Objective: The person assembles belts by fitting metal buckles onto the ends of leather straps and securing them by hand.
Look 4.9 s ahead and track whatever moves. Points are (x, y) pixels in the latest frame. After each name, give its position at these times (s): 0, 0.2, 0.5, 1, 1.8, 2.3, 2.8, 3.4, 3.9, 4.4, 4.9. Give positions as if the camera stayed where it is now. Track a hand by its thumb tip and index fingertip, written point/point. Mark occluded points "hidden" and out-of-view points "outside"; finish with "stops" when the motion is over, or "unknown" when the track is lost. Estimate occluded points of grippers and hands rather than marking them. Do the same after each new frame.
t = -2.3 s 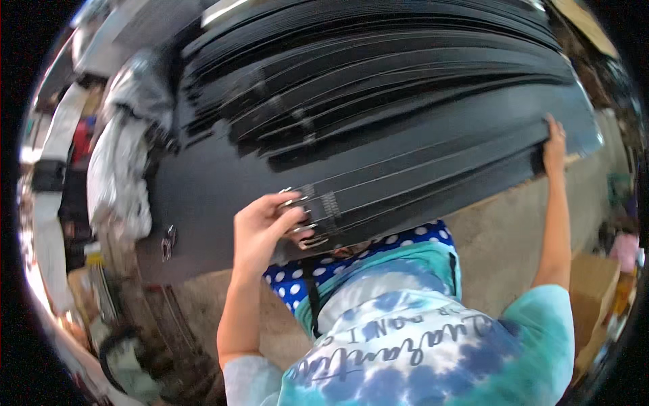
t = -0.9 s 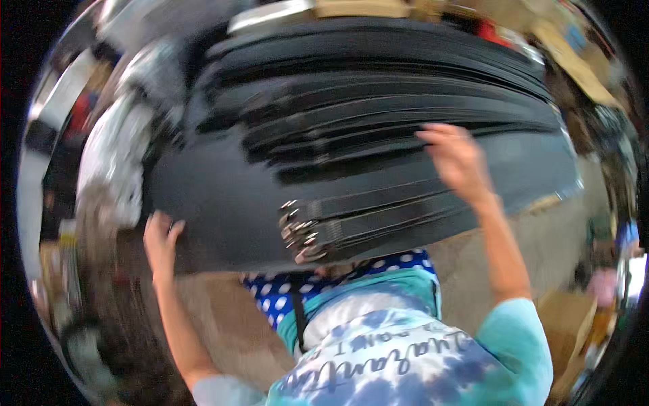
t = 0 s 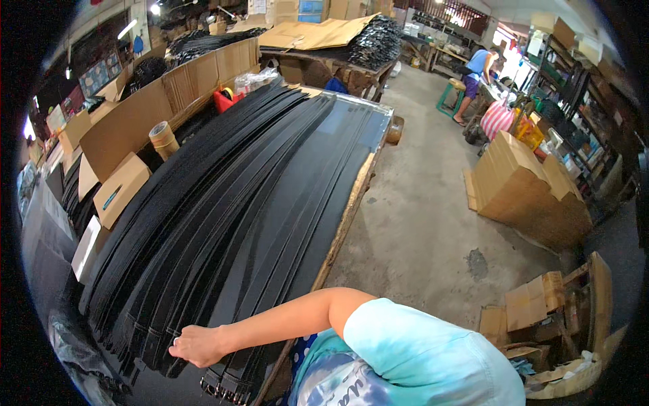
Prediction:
black leather strap: (246, 208) (254, 201) (239, 230) (198, 287) (197, 290) (191, 293) (196, 293) (202, 277) (230, 252) (224, 253) (226, 270)
silver metal buckle: hidden hidden hidden (160, 387) (164, 385) (170, 377) (167, 376) (174, 379) (188, 380) (168, 377) (166, 351)
left hand: outside outside/(164, 404) (179, 394)/(175, 388) (177, 377)/(169, 378) (180, 378)/(175, 380) (190, 368)/(179, 362) (172, 377)/(177, 375) (185, 393)/(188, 389) (191, 365)/(180, 359) (174, 378)/(173, 374) (172, 352)/(168, 346)
right hand: (193, 360)/(189, 352) (193, 365)/(180, 359) (192, 378)/(183, 372) (193, 359)/(182, 352) (200, 364)/(190, 354) (202, 366)/(193, 361) (192, 365)/(188, 358) (206, 370)/(198, 363) (201, 382)/(196, 369) (185, 372)/(180, 361) (197, 361)/(198, 348)

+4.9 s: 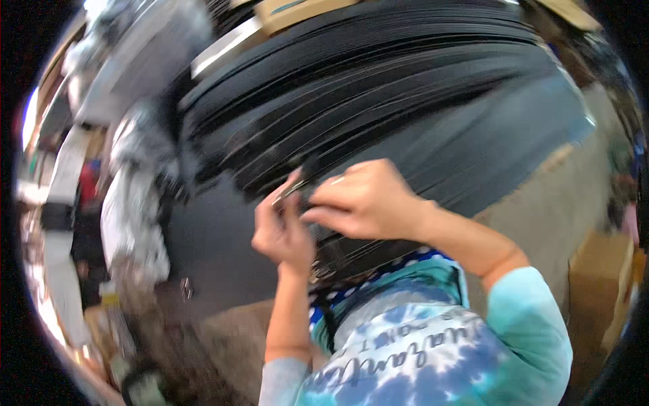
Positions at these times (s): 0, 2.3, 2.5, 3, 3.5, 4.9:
black leather strap: (431, 144) (412, 139) (414, 140) (407, 151) (431, 120) (452, 140)
silver metal buckle: (288, 194) (292, 253) (290, 255) (286, 251) (275, 252) (211, 246)
left hand: (285, 195)/(284, 185) (313, 236)/(304, 230) (314, 239)/(305, 233) (312, 242)/(302, 234) (297, 242)/(289, 235) (212, 250)/(216, 244)
right hand: (316, 221)/(329, 207) (346, 217)/(328, 206) (346, 218)/(332, 207) (336, 240)/(327, 224) (327, 247)/(330, 221) (481, 130)/(485, 114)

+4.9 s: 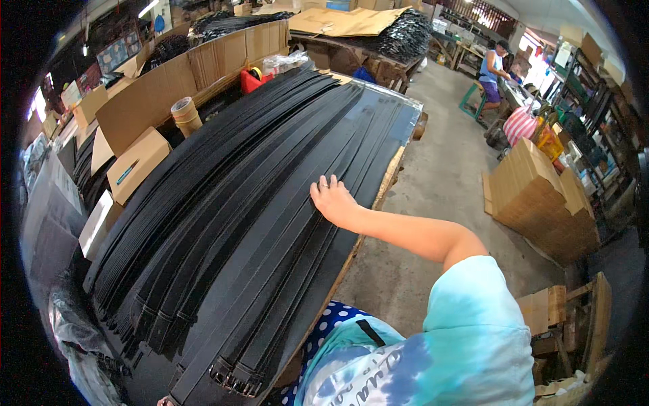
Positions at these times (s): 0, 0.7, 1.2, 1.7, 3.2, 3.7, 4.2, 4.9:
black leather strap: (292, 228) (302, 249) (298, 221) stops
silver metal buckle: (167, 401) (205, 378) (214, 380) stops
thin-framed eyeglasses: hidden hidden hidden hidden (284, 263) (278, 259) (277, 262) (262, 351)
left hand: (170, 403)/(170, 398) (208, 368)/(202, 360) outside unknown
right hand: (319, 199)/(315, 183) (361, 150)/(341, 138) (366, 192)/(329, 186) outside (312, 242)/(309, 240) (308, 240)/(305, 238) (306, 242)/(303, 240) (281, 323)/(270, 316)

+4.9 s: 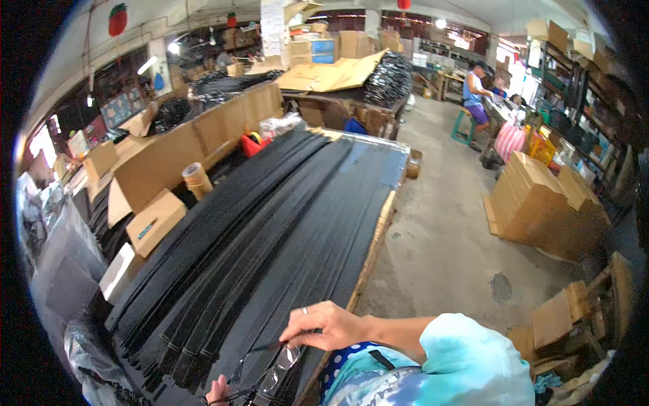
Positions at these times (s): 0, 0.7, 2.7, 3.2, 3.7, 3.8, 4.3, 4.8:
black leather strap: (279, 262) (279, 262) (279, 262) (279, 262) (279, 262) (279, 262) (258, 317) (268, 295)
thin-framed eyeglasses: (278, 369) (260, 381) hidden hidden hidden hidden hidden hidden
left hand: (232, 397)/(207, 380) outside unknown
right hand: (293, 343)/(283, 337) (285, 344)/(265, 337) unknown

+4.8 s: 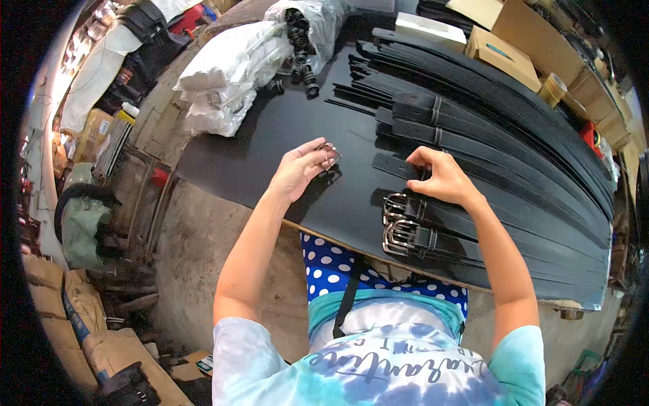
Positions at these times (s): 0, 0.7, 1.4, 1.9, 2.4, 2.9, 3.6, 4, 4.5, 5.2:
black leather strap: (507, 210) (517, 222) (522, 225) (518, 228) (514, 228) (515, 227) (524, 215) (531, 211) stops
silver metal buckle: (329, 154) (336, 153) (381, 155) (409, 169) (413, 161) (408, 172) (379, 185) (422, 147) (411, 154) (450, 171)
left hand: (316, 144)/(325, 138) (341, 138)/(332, 148) (392, 164)/(388, 148) (424, 186)/(418, 161) (414, 158)/(421, 154) (401, 171)/(405, 177) (409, 171)/(415, 172) (439, 141)/(437, 135) (413, 142)/(419, 141) (467, 186)/(463, 173)
right hand: (412, 184)/(413, 163) (430, 196)/(429, 167) (435, 202)/(439, 170) (433, 215)/(433, 187) (426, 205)/(418, 198) (427, 198)/(424, 196) (458, 219)/(454, 210) (452, 196)/(461, 191) (451, 195)/(460, 189) (455, 206)/(458, 193)

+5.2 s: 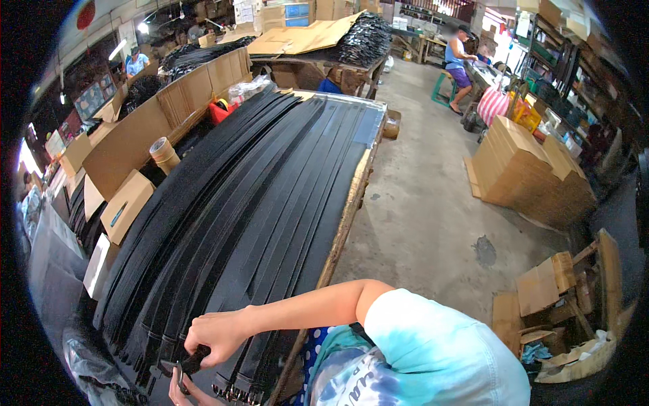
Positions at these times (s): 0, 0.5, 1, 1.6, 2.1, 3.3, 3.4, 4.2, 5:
black leather strap: (256, 225) (234, 252) (214, 282) (217, 283) (224, 281) (228, 277) (229, 278) (228, 283) (233, 282)
silver metal buckle: (177, 374) (179, 378) (180, 371) (182, 374) (194, 379) (208, 390) (208, 390) (214, 390) outside
left hand: (182, 376)/(174, 373) (179, 379)/(177, 377) (172, 370)/(181, 370) (173, 376)/(184, 374) (185, 381)/(191, 379) (212, 373)/(201, 369) (214, 373)/(202, 369) (221, 375)/(209, 369) (175, 404)/(168, 395)
right hand: (209, 365)/(201, 355) (213, 375)/(205, 363) (207, 353)/(205, 343) (208, 352)/(204, 343) (214, 352)/(211, 342) (231, 349)/(211, 344) (231, 350)/(211, 346) (232, 358)/(216, 355) (254, 261)/(238, 263)

